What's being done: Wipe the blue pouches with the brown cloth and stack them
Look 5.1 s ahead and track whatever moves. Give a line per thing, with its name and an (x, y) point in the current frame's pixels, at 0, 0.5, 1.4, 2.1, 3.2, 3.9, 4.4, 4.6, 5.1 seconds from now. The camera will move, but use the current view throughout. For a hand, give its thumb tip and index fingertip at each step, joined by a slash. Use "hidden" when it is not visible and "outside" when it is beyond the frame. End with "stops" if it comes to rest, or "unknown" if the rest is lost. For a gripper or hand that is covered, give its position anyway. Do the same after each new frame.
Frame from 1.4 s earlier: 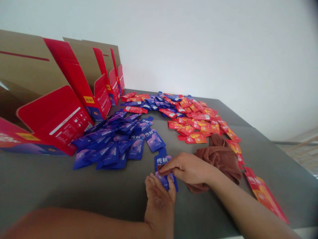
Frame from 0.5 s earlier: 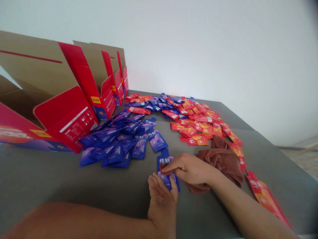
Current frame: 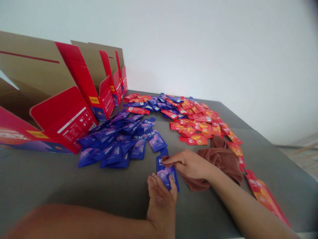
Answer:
right hand: (176, 166)/(162, 165) (177, 160)/(164, 158) (177, 174)/(161, 177) (179, 172)/(163, 177) (178, 170)/(162, 171) (176, 168)/(161, 167) (177, 167)/(161, 165) (177, 170)/(161, 172) (178, 169)/(163, 173)

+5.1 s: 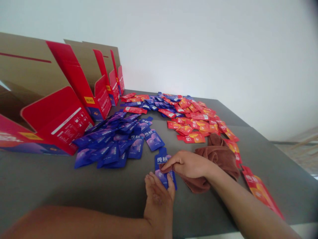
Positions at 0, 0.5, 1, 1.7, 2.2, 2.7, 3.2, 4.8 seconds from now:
brown cloth: (215, 163) (215, 162) (216, 160) (216, 158) (215, 156) (213, 155) (204, 157) (209, 153)
blue pouch: (165, 171) (165, 171) (162, 164) (158, 152) (156, 151) (145, 144) (140, 137) (138, 143)
left hand: (159, 191)/(166, 177) (159, 191)/(165, 177) (157, 182)/(163, 169) (146, 160)/(147, 153) (169, 181)/(175, 170) (153, 154)/(158, 145) (146, 148)/(150, 140) (155, 152)/(151, 143)
right hand: (175, 167)/(160, 172) (175, 161)/(165, 166) (178, 152)/(171, 155) (177, 152)/(172, 157) (183, 144)/(177, 146) (181, 147)/(175, 150) (194, 136)/(183, 132) (187, 128)/(186, 134)

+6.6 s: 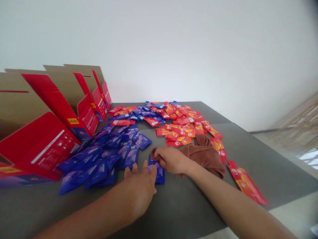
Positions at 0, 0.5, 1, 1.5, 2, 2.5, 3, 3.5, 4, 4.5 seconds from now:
brown cloth: (200, 157) (199, 156) (199, 156) (195, 156) (192, 157) (194, 157) (193, 157) (195, 156) stops
blue pouch: (157, 170) (156, 170) (156, 172) (155, 174) stops
left hand: (150, 190)/(155, 169) (153, 215)/(161, 178) (152, 200)/(161, 181) (153, 204)/(161, 187) stops
right hand: (162, 161)/(156, 159) (161, 159)/(156, 161) (160, 164)/(154, 166) (158, 171)/(152, 175) (158, 177)/(150, 181) (159, 171)/(152, 178) (160, 177)/(152, 184) (161, 167)/(151, 170) (162, 160)/(155, 162) (160, 168)/(150, 172)

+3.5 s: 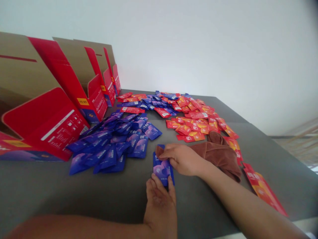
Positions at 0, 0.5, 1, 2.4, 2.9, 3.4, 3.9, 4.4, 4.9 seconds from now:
brown cloth: (212, 153) (214, 153) (213, 154) (215, 155) (215, 155) (216, 155) stops
right hand: (171, 160)/(160, 161) (172, 153)/(163, 154) (170, 161)/(159, 163) (171, 157)/(161, 160) (170, 164)/(161, 167) (173, 167)/(163, 171) (172, 159)/(161, 161) (169, 170)/(158, 173) (170, 173)/(157, 178)

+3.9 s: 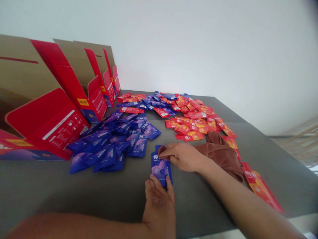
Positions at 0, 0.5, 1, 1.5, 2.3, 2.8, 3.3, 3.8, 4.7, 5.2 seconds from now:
right hand: (171, 158)/(160, 160) (168, 168)/(157, 172) (168, 171)/(156, 176) (168, 167)/(156, 171) (168, 165)/(157, 169) (169, 172)/(156, 179) (170, 163)/(157, 167) (170, 157)/(158, 159) (168, 168)/(156, 174) (167, 172)/(155, 178)

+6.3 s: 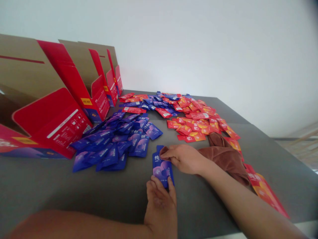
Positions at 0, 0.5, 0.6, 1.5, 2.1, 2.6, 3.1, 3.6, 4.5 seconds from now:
right hand: (171, 159)/(161, 160) (173, 160)/(164, 165) (173, 163)/(164, 169) (171, 162)/(160, 166) (171, 166)/(161, 173) (171, 168)/(158, 174) (170, 165)/(158, 170) (171, 162)/(158, 166) (171, 160)/(158, 162)

